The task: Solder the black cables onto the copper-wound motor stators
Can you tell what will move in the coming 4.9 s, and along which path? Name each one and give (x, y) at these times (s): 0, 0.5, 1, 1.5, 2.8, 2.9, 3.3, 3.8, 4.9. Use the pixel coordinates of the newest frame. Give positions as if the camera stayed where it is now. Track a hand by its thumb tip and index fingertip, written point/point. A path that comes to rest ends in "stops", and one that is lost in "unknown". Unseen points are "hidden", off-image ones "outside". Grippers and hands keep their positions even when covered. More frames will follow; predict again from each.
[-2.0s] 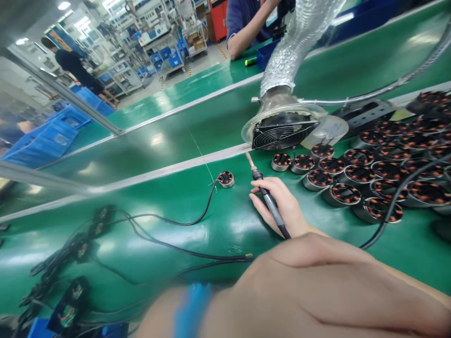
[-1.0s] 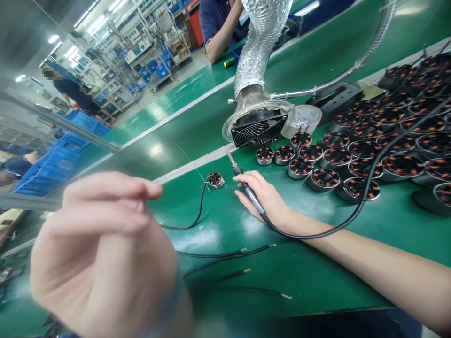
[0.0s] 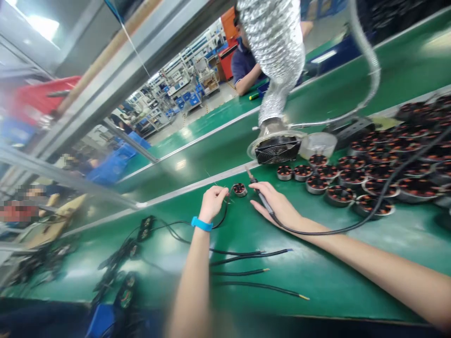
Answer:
soldering iron: (264, 198) (242, 190) (253, 192) (256, 194) (379, 231) (374, 232) (379, 248) (293, 240) (275, 206)
copper-wound motor stator: (240, 190) (234, 189) (245, 192) (246, 193) (230, 177) stops
copper-wound motor stator: (373, 207) (373, 207) (373, 207) (373, 207) (354, 206) (351, 207) (350, 227) (270, 226) (258, 210)
black cable: (180, 223) (179, 226) (185, 227) (187, 226) (193, 222) stops
thin solder wire: (214, 168) (210, 161) (222, 160) stops
left hand: (222, 189)/(224, 198) (230, 182)/(227, 191) (241, 189)/(239, 193) (239, 192)/(243, 190) (240, 204)/(246, 200) (254, 226)/(265, 224) (261, 245)/(282, 238) (272, 223)/(271, 230) (257, 205)/(258, 213)
right hand: (249, 201)/(243, 187) (233, 195)/(231, 178) (243, 199)/(243, 182) (245, 199)/(244, 183) (356, 224)/(364, 203) (357, 223)/(356, 203) (360, 244)/(360, 223) (288, 237)/(271, 222) (259, 215)/(262, 193)

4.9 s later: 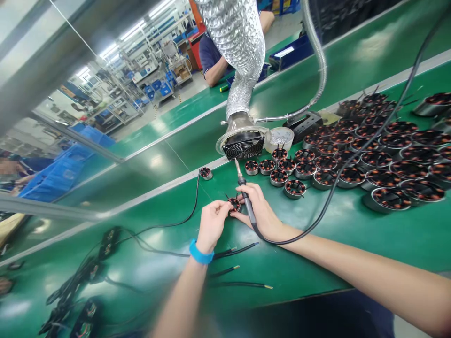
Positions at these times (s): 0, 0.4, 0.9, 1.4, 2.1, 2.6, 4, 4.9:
soldering iron: (248, 202) (247, 203) (253, 203) (247, 210) (248, 201) (242, 205) (245, 212) (249, 213)
black cable: (173, 253) (173, 253) (173, 253) (173, 253) (169, 251) (147, 243) (158, 243) (165, 242)
thin solder wire: (183, 163) (183, 163) (183, 163) (183, 163) (183, 163) (169, 181) (170, 168) (177, 170)
left hand: (231, 203)/(233, 210) (230, 191)/(228, 203) (238, 195)/(237, 207) (242, 204)/(238, 211) (230, 251)/(229, 254) (223, 217)/(225, 217) (227, 213)/(226, 217) (221, 207)/(221, 213)
right hand: (234, 212)/(235, 190) (234, 214)/(235, 191) (238, 212)/(241, 190) (240, 217)/(236, 197) (236, 210)/(237, 188) (230, 213)/(227, 194) (226, 216)/(225, 203) (235, 206)/(229, 198)

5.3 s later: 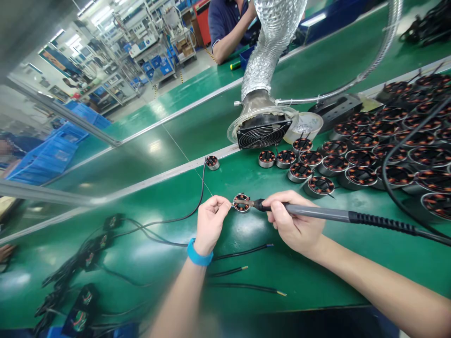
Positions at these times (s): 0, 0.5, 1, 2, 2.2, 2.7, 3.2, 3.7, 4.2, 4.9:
soldering iron: (310, 211) (306, 211) (296, 211) (307, 236) (305, 236) (308, 227) (266, 205) (259, 203) (257, 207) (253, 213)
copper-wound motor stator: (242, 203) (242, 203) (242, 203) (242, 203) (242, 203) (242, 203) (242, 203) (240, 202) (234, 208) (234, 209)
thin solder wire: (185, 155) (187, 157) (188, 157) (188, 157) (189, 158) (189, 158) (189, 158) (189, 158) (192, 157) (196, 156)
right hand: (271, 200)/(263, 205) (270, 200)/(262, 206) (267, 195)/(258, 194) (271, 219)/(261, 222) (270, 219)/(261, 223) (275, 208)/(265, 208) (253, 205)/(244, 183) (248, 210)/(239, 184) (242, 211)/(235, 189) (242, 210)/(231, 198)

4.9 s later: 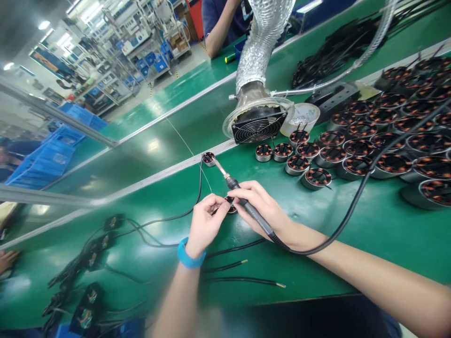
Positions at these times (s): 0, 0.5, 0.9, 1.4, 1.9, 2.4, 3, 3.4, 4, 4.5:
soldering iron: (250, 207) (306, 203) (303, 213) (309, 213) (303, 214) (253, 204) (251, 207) (248, 211) (249, 202) (255, 202)
thin solder wire: (192, 153) (189, 154) (188, 154) (188, 154) (189, 154) (188, 154) (201, 139) (198, 142) (191, 147) (191, 147)
left hand: (231, 203)/(229, 210) (230, 202)/(229, 208) (229, 200)/(228, 208) (230, 201)/(229, 208) (230, 200)/(228, 208) (227, 200)/(228, 205) (229, 203)/(234, 205) (229, 203)/(232, 209) (227, 198)/(229, 203) (225, 197)/(228, 201)
right hand: (240, 205)/(227, 194) (264, 194)/(258, 196) (266, 206)/(259, 209) (269, 204)/(263, 207) (264, 202)/(257, 203) (240, 199)/(227, 188) (242, 202)/(227, 192) (239, 207)/(224, 198) (232, 212)/(229, 187) (234, 206)/(231, 187)

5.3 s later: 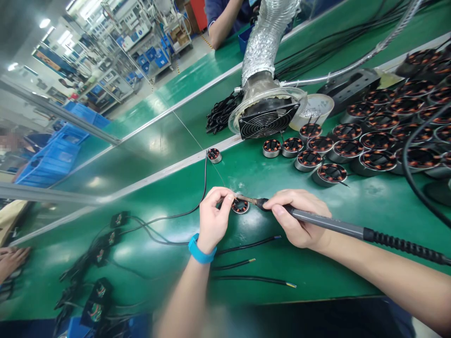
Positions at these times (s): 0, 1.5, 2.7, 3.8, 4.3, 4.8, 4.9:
soldering iron: (316, 220) (318, 220) (268, 205) (261, 191) (275, 193) (321, 204) (318, 204)
right hand: (274, 203)/(267, 210) (275, 204)/(267, 205) (249, 205)/(246, 183) (245, 207)/(243, 181) (252, 191)/(251, 173) (281, 192)/(270, 198) (280, 193)/(269, 199)

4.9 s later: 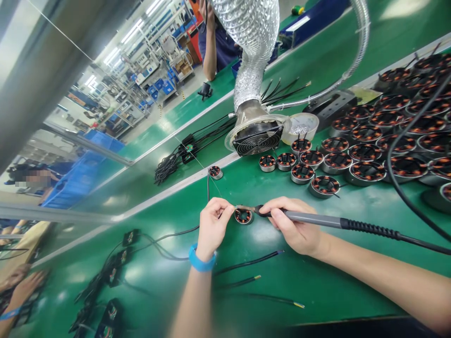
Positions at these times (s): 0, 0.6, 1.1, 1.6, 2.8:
bundle of black cables: (187, 151) (187, 151) (187, 151) (187, 151) (163, 162)
left hand: (235, 206)/(234, 214) (235, 205)/(234, 214) (235, 205)/(234, 213) (235, 205)/(234, 213) (214, 139)/(206, 128)

